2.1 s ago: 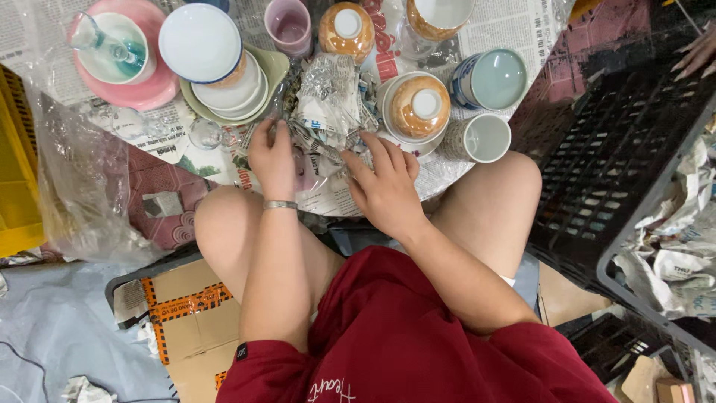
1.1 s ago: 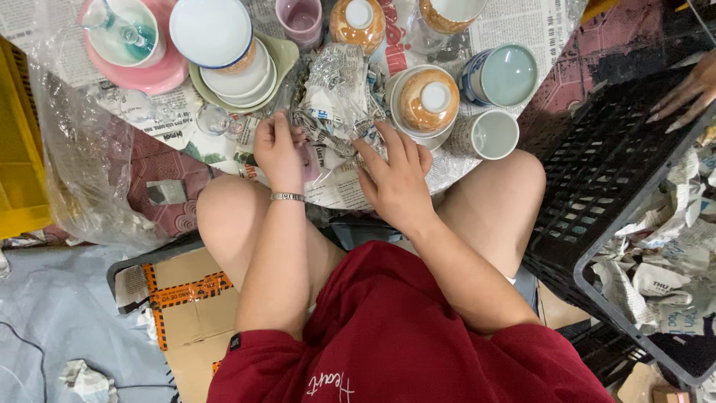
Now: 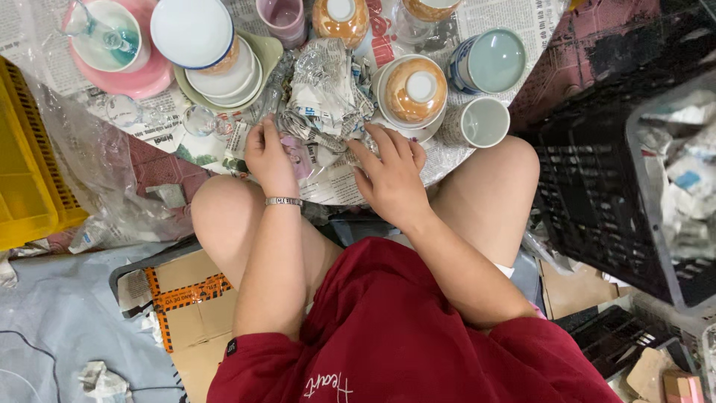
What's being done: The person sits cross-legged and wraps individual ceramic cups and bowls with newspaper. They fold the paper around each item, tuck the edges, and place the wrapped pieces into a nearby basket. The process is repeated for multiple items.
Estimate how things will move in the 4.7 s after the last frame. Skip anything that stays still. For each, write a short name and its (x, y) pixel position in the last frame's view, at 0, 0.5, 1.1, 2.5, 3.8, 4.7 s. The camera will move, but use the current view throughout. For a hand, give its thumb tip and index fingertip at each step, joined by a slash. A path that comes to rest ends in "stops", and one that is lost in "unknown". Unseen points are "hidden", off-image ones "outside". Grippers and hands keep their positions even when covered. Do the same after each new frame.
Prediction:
white plastic basket of paper scraps: (550, 252) hidden hidden (588, 192) (582, 218) (554, 248)
left hand: (267, 121)/(276, 119) (267, 123)/(278, 119) (270, 123)/(270, 131) (273, 125)/(267, 126) (280, 129)/(269, 122) (278, 131)/(265, 120)
right hand: (357, 173)/(351, 142) (357, 173)/(352, 142) (362, 173)/(355, 144) (490, 244)/(504, 229) (509, 275)/(509, 272) (474, 302)/(478, 300)

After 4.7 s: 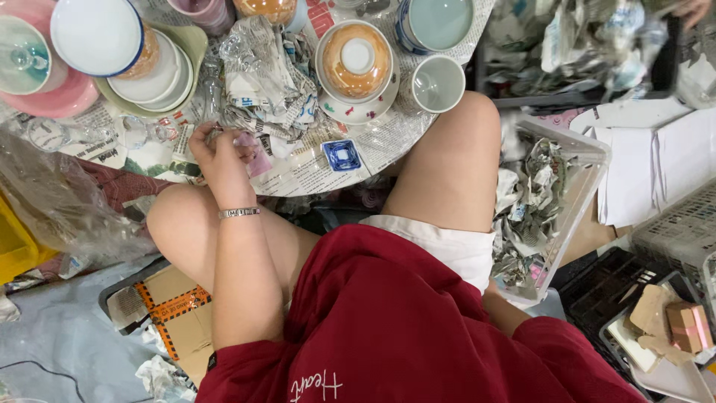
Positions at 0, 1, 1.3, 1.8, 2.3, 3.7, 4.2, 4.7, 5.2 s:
white plastic basket of paper scraps: (539, 207) (551, 194) (536, 189) stops
pile of crumpled newspaper: (266, 81) (266, 81) (266, 81) (266, 81) (266, 81) (260, 66) (260, 60) (265, 73) (271, 74)
left hand: (227, 135)/(212, 125) (226, 140)/(216, 129) (209, 144)/(192, 139) (235, 165)/(180, 160) (215, 160)/(191, 156) (247, 146)/(197, 118) (227, 148)/(200, 115) (223, 150)/(208, 118) (249, 154)/(225, 118)
right hand: (467, 273)/(471, 270) (525, 161)/(527, 159) (501, 133)/(507, 122) (403, 168)/(398, 154) (251, 177)/(231, 156) (214, 123)/(197, 108) (223, 144)/(205, 117) (230, 103)/(212, 75) (254, 77)/(248, 29)

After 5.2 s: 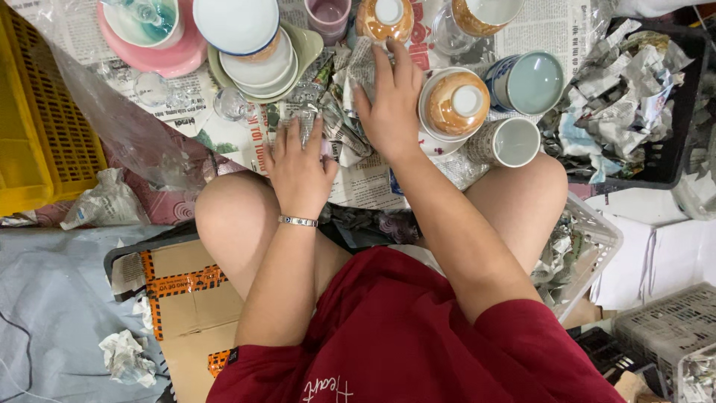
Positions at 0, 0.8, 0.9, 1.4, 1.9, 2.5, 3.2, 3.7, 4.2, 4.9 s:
pile of crumpled newspaper: (364, 87) (349, 98) (350, 95) (359, 93) (361, 95) (360, 96) (355, 96) (351, 98) (360, 90) (366, 106)
left hand: (326, 157)/(318, 118) (325, 159)/(317, 122) (326, 157)/(317, 121) (334, 152)/(329, 128) (335, 149)/(336, 123) (342, 137)/(350, 92) (345, 149)/(349, 116) (346, 149)/(346, 119) (354, 152)/(350, 115) (371, 183)/(370, 181)
right hand: (360, 89)/(376, 47) (346, 92)/(357, 49) (346, 92)/(352, 49) (363, 99)/(357, 59) (349, 155)/(351, 115) (358, 170)/(349, 138) (365, 142)/(368, 106) (358, 143)/(359, 111) (365, 142)/(361, 103) (370, 211)/(367, 197)

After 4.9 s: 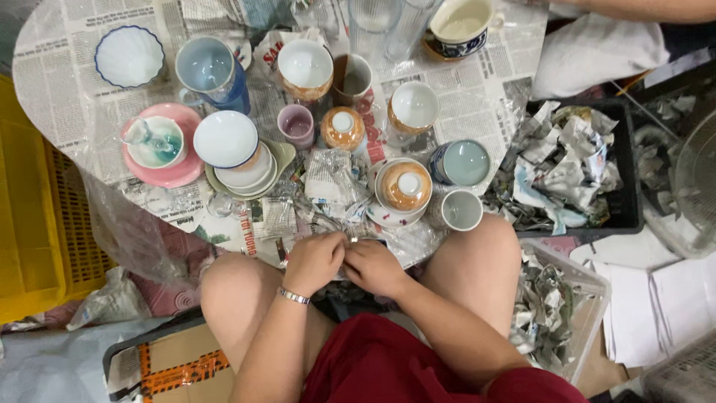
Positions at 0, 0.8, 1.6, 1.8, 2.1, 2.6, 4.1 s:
small blue square dish: (375, 247) (375, 247) (375, 258) (401, 256) (491, 178) (478, 165) (458, 166)
left hand: (342, 246)/(342, 245) (346, 249)/(342, 244) (350, 253)/(345, 242) (349, 253)/(344, 241) (351, 254)/(344, 243) (350, 254)/(344, 244) (345, 264)/(335, 262)
right hand: (346, 273)/(342, 260) (349, 276)/(347, 267) (378, 278)/(367, 247) (401, 264)/(405, 237) (473, 181)/(503, 156) (464, 173)/(488, 142) (355, 296)/(349, 287)

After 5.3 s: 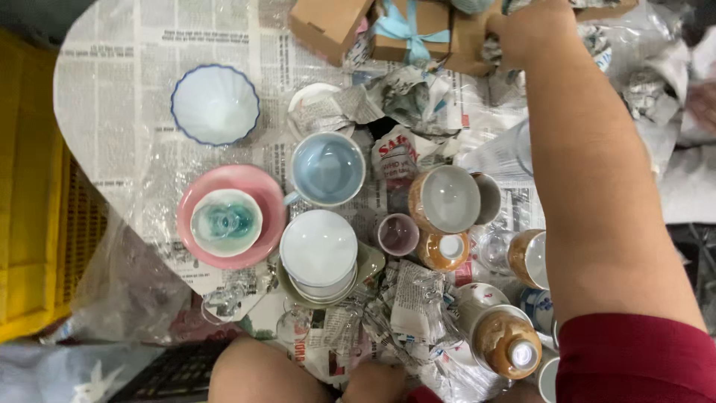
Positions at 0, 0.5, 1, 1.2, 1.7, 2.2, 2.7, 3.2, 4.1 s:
newspaper wrapping sheet: (500, 47) (511, 24) (475, 248) (454, 374) (401, 402) (405, 373) (409, 385) outside outside
left hand: (406, 383)/(392, 376) (409, 381)/(392, 376) outside/(406, 388) outside/(417, 363) outside/(416, 364) (422, 401)/(414, 345) (398, 385)/(387, 386) outside outside
right hand: (506, 74)/(495, 31) (512, 48)/(525, 13) (533, 136)/(550, 121) (463, 401)/(490, 366) outside/(412, 380) (410, 395)/(430, 368) (418, 397)/(423, 353) outside/(421, 392) outside

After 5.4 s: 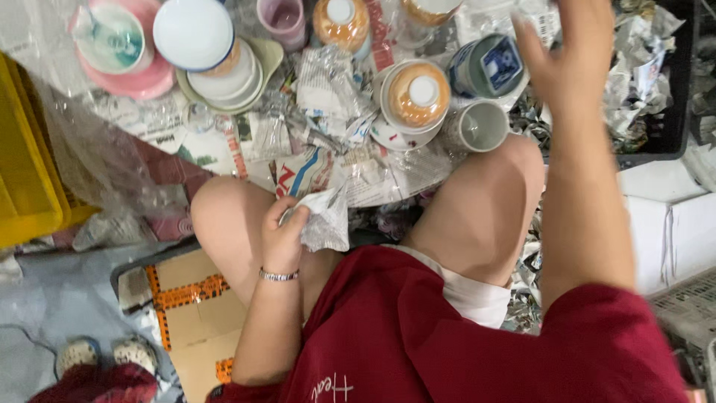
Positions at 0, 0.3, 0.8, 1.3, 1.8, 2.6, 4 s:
newspaper wrapping sheet: (313, 201) (325, 199) (368, 199) (357, 190) (368, 192) (343, 182) (350, 183)
left hand: (306, 209)/(304, 207) (333, 212)/(329, 211) (329, 244)/(341, 197) (333, 209)/(332, 203) (342, 211)/(337, 211) (296, 181)/(302, 184) (317, 206)/(293, 175)

